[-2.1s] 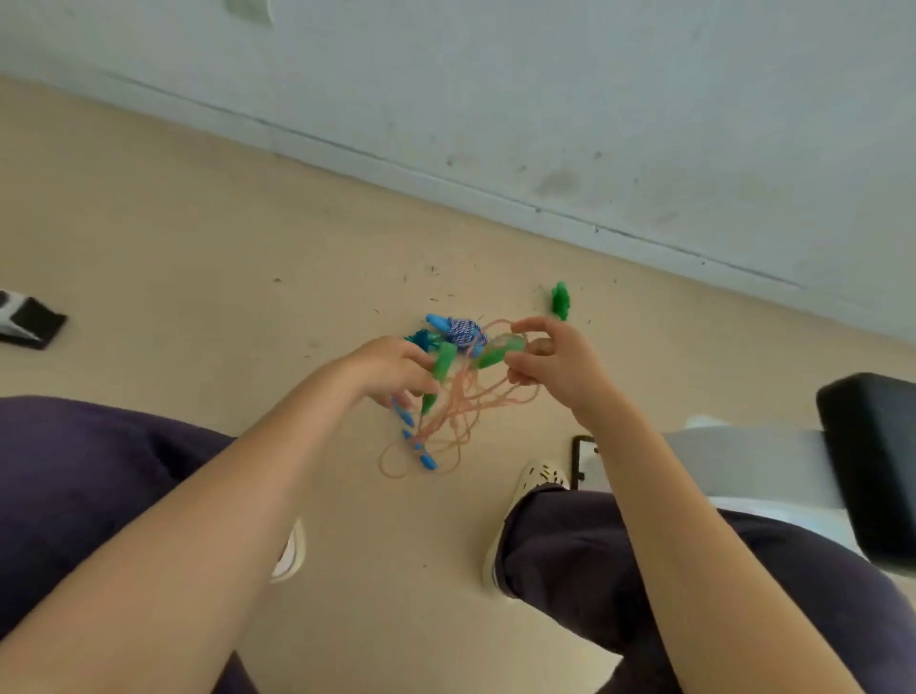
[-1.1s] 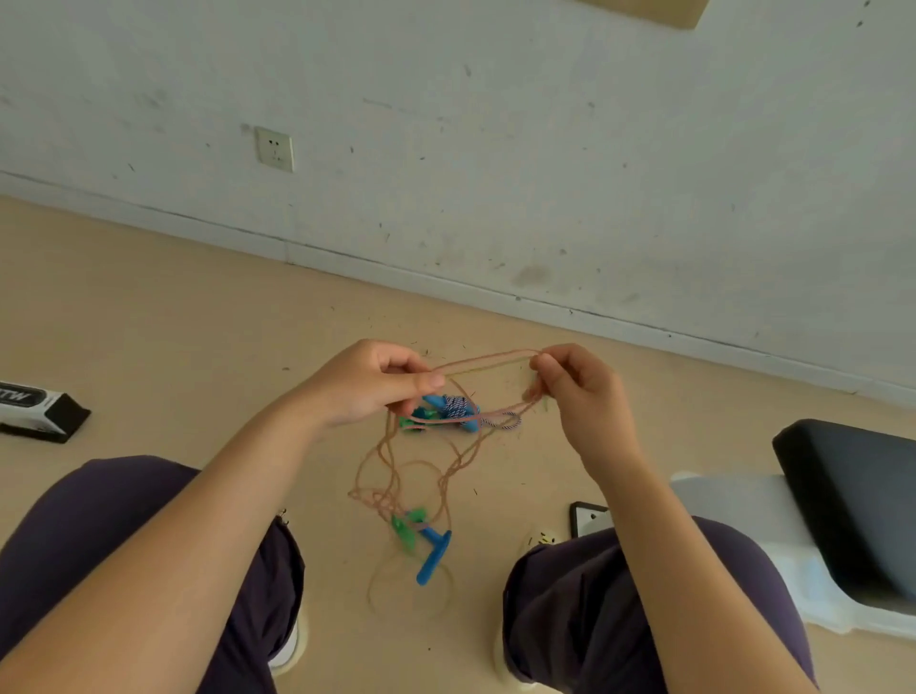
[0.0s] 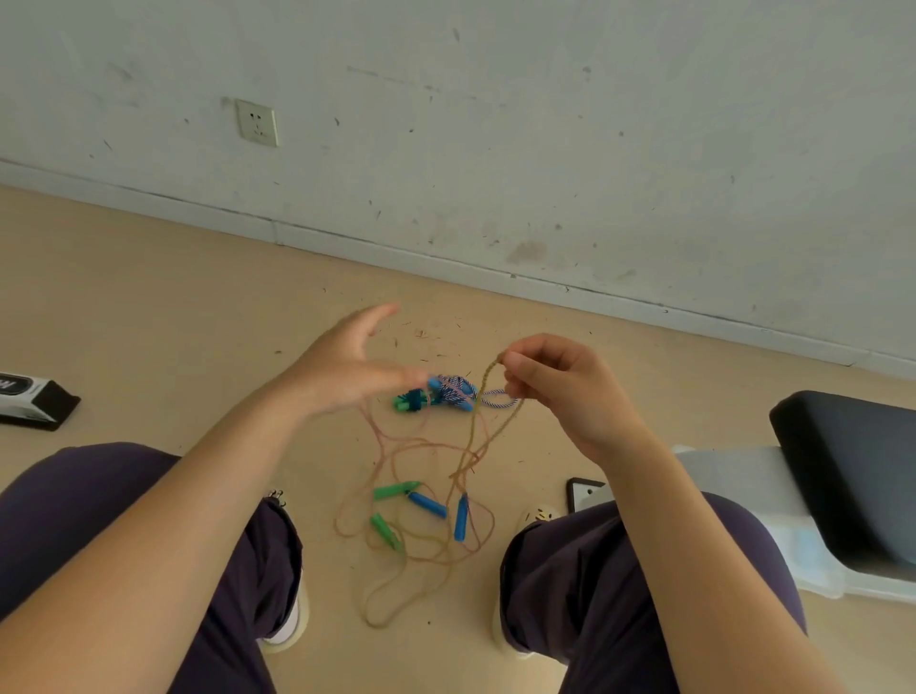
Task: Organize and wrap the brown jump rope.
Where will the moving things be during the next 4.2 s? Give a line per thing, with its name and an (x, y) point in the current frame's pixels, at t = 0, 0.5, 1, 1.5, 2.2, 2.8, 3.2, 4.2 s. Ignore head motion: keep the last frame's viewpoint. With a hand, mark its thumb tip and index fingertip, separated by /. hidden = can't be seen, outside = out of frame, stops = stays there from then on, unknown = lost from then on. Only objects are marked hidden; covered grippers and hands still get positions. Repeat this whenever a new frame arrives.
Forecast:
brown jump rope with blue handles: (461, 486) (401, 495) (388, 474) (393, 443) (402, 430) (403, 442) (427, 402) (422, 375)
pink jump rope with green handles: (394, 494) (401, 502) (347, 489) (380, 527) (367, 543) (376, 538) (362, 498) (370, 513)
left hand: (427, 367)/(403, 309) (442, 400)/(418, 424) (449, 384)/(445, 420) (411, 398)/(401, 423) (445, 398)/(426, 432) (456, 399)/(450, 416) (409, 382)/(405, 402) (413, 354)/(416, 371)
right hand: (509, 359)/(502, 360) (552, 335)/(547, 336) (457, 406)/(461, 363) (524, 352)/(520, 363) (492, 379)/(487, 391) (455, 409)/(463, 401) (537, 346)/(542, 340) (499, 377)/(506, 373)

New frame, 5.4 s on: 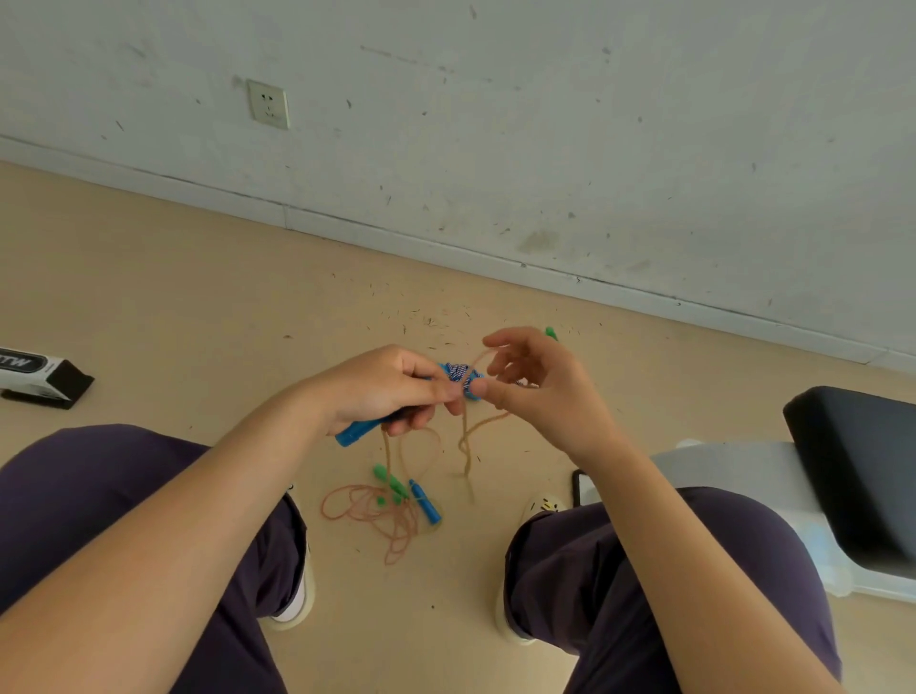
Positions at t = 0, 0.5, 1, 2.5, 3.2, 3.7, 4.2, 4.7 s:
left hand: (463, 389)/(459, 413) (466, 381)/(468, 409) (445, 364)/(426, 396) (472, 372)/(469, 397) (470, 380)/(457, 408) (441, 384)/(440, 401) (448, 385)/(450, 396) (465, 381)/(461, 397)
right hand: (471, 384)/(484, 348) (453, 409)/(474, 386) (495, 368)/(508, 347) (467, 385)/(476, 393) (455, 401)/(468, 373) (503, 356)/(513, 352) (498, 358)/(513, 358) (457, 403)/(471, 384)

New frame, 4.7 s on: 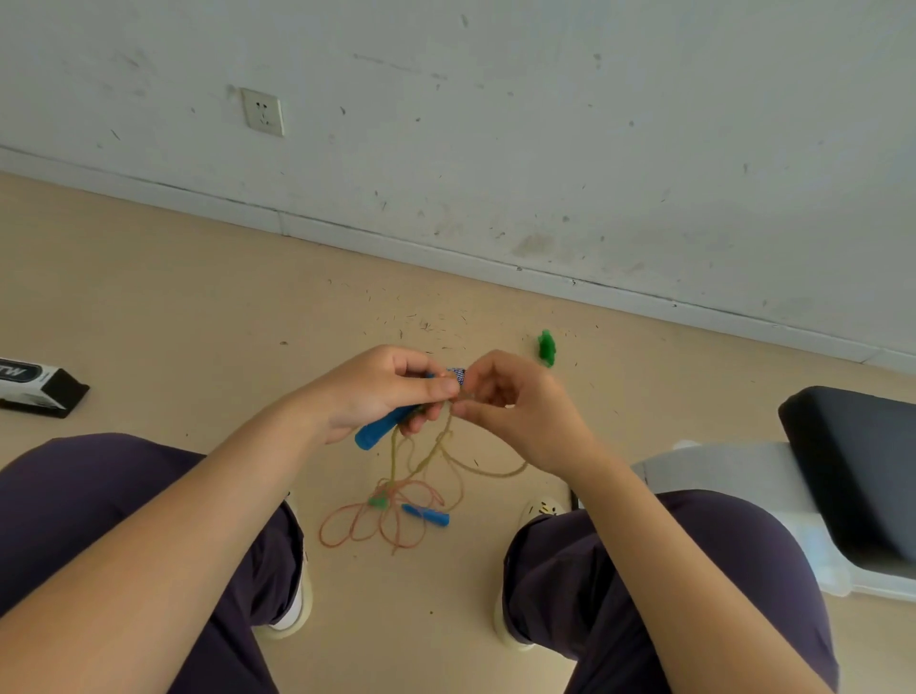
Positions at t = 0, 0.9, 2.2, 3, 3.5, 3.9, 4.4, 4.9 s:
brown jump rope with blue handles: (429, 436) (416, 439) (429, 435) (425, 431) (418, 427) (428, 403) (441, 418) (455, 391)
pink jump rope with green handles: (378, 518) (370, 540) (379, 536) stops
left hand: (457, 386)/(454, 402) (441, 380)/(443, 393) (443, 385)/(448, 399) (430, 372)/(428, 388) (440, 374)/(448, 384) (448, 402)/(460, 378) (449, 427)/(467, 391) (447, 396)/(436, 401)
right hand: (449, 408)/(464, 389) (480, 366)/(495, 364) (495, 360)/(500, 356) (492, 360)/(506, 341) (497, 355)/(509, 348) (521, 343)/(523, 344) (464, 382)/(471, 386) (478, 382)/(492, 388)

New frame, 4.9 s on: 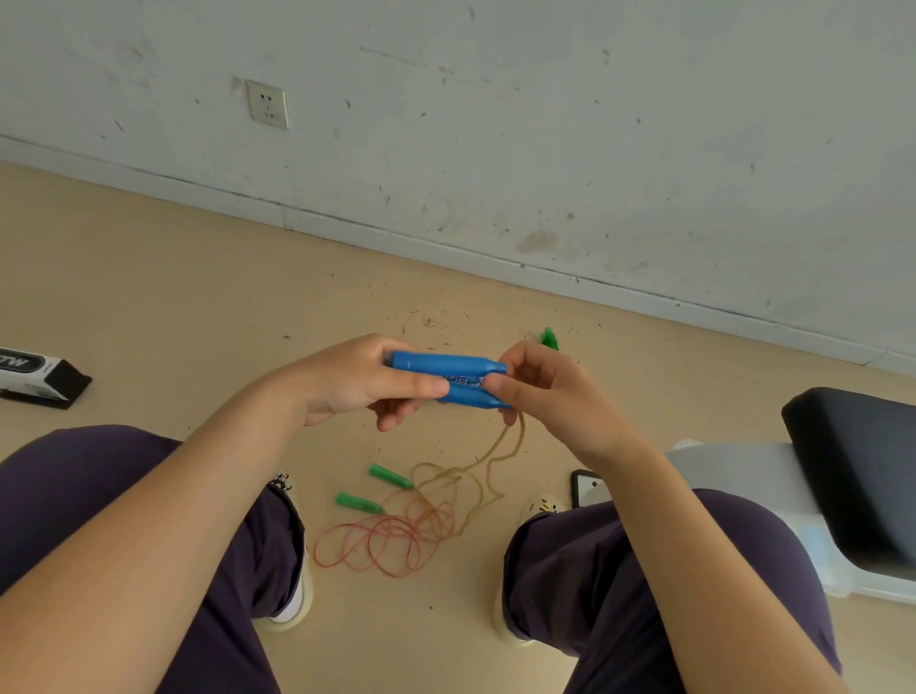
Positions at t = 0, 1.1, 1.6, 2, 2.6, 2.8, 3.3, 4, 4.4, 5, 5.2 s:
brown jump rope with blue handles: (461, 386) (457, 348) (456, 427) (467, 418) (403, 313) (457, 347) (467, 411) (463, 435) (453, 400) (467, 404) (469, 394)
left hand: (453, 391)/(442, 396) (446, 357)/(442, 384) (455, 434)/(434, 435) (481, 389)/(468, 428) (365, 270)/(375, 309) (445, 325)/(452, 351) (479, 379)/(464, 419) (472, 408)/(454, 438) (469, 372)/(452, 409) (458, 401)/(460, 424) (457, 384)/(470, 413)
right hand: (484, 378)/(497, 384) (508, 347)/(510, 350) (471, 394)/(469, 390) (470, 378)/(492, 382) (500, 389)/(505, 396) (477, 397)/(503, 353) (472, 375)/(456, 375) (460, 381)/(455, 394) (467, 386)/(477, 357) (458, 433)/(453, 374) (469, 412)/(459, 341)

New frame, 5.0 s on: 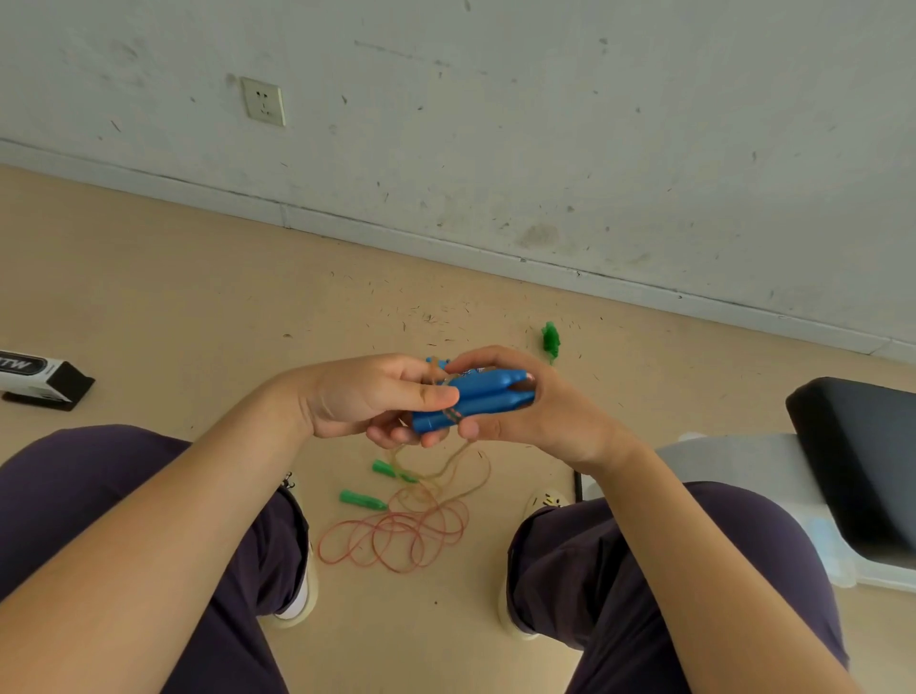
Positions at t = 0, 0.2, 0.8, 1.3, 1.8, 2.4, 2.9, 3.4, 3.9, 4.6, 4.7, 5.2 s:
brown jump rope with blue handles: (467, 399) (468, 390) (478, 390) (470, 360) (452, 316) (425, 324) (486, 414) (468, 346) (485, 376) (422, 322) (448, 352) (474, 421)
left hand: (457, 397)/(459, 420) (456, 379)/(470, 408) (474, 385)/(475, 420) (469, 374)/(472, 384) (449, 326)/(451, 346) (427, 328)/(415, 341) (485, 411)/(488, 421) (465, 349)/(467, 365) (485, 383)/(472, 422) (426, 327)/(413, 359) (447, 360)/(426, 388) (478, 435)/(447, 450)
right hand: (458, 429)/(452, 370) (468, 408)/(458, 336) (457, 411)/(440, 349) (465, 373)/(454, 389) (471, 369)/(466, 384) (451, 387)/(467, 403) (484, 361)/(494, 358) (485, 338)/(471, 358) (487, 330)/(500, 382) (464, 369)/(467, 388) (477, 364)/(474, 380) (467, 383)/(466, 390)

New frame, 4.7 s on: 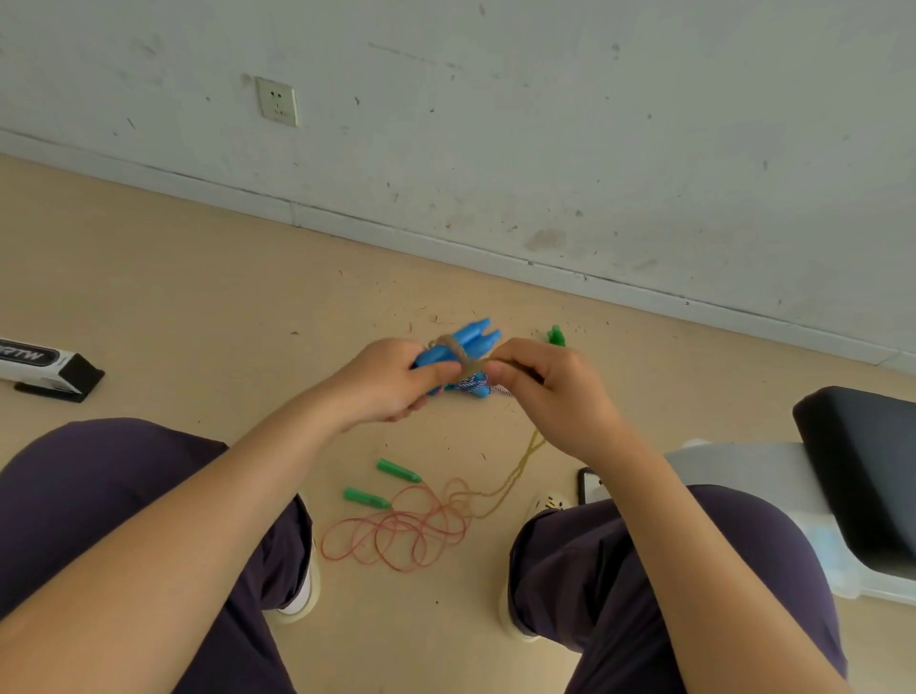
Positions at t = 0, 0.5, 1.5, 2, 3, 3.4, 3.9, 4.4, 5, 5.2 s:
brown jump rope with blue handles: (458, 352) (483, 421) (440, 306) (477, 388) (465, 325) (451, 346) (482, 415) (481, 343) (465, 382) (471, 406)
left hand: (456, 360)/(435, 388) (486, 435)/(455, 449) (450, 317)/(437, 350) (472, 406)/(446, 423) (468, 340)/(456, 370) (447, 358)/(426, 379) (470, 432)/(448, 441) (482, 364)/(464, 392) (459, 395)/(432, 411) (461, 424)/(433, 433)
right hand: (487, 365)/(484, 380) (476, 383)/(475, 390) (474, 373)/(462, 373) (497, 358)/(501, 371) (486, 369)/(479, 364) (476, 368)/(490, 386) (484, 375)/(510, 370) (473, 368)/(472, 349) (484, 367)/(495, 387) (479, 373)/(491, 385)

